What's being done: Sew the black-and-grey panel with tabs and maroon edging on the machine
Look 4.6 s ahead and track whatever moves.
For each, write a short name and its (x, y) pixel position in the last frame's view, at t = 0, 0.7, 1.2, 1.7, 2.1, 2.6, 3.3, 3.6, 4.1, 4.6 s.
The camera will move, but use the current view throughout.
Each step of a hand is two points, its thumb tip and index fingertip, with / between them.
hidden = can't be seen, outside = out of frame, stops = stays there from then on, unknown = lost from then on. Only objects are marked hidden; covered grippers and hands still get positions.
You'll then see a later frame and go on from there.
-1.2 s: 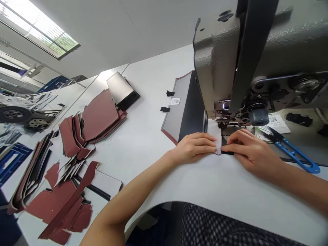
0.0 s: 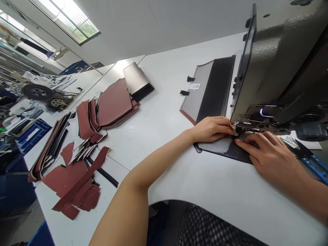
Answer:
black-and-grey panel with tabs and maroon back: (210, 94) (209, 93) (207, 91) (153, 162) hidden (164, 195) (166, 200) stops
blue-handled thread snips: (309, 161) (309, 161) (295, 165) (272, 172) (230, 184) (263, 170) (256, 184) (252, 185) (253, 186) (250, 179)
left hand: (229, 134)/(234, 137) (226, 132)/(233, 135) (222, 122)/(223, 125) (151, 204)/(167, 155) unknown
right hand: (252, 148)/(237, 142) (261, 156)/(243, 148) unknown

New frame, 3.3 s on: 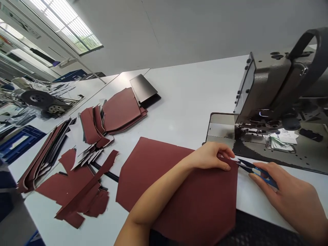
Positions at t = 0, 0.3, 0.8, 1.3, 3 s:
black-and-grey panel with tabs and maroon back: (183, 191) (181, 193) (180, 193) (181, 193) (185, 220)
left hand: (231, 171)/(233, 161) (231, 170)/(234, 162) (231, 159)/(227, 162) (225, 153)/(224, 154) (158, 170)/(161, 153)

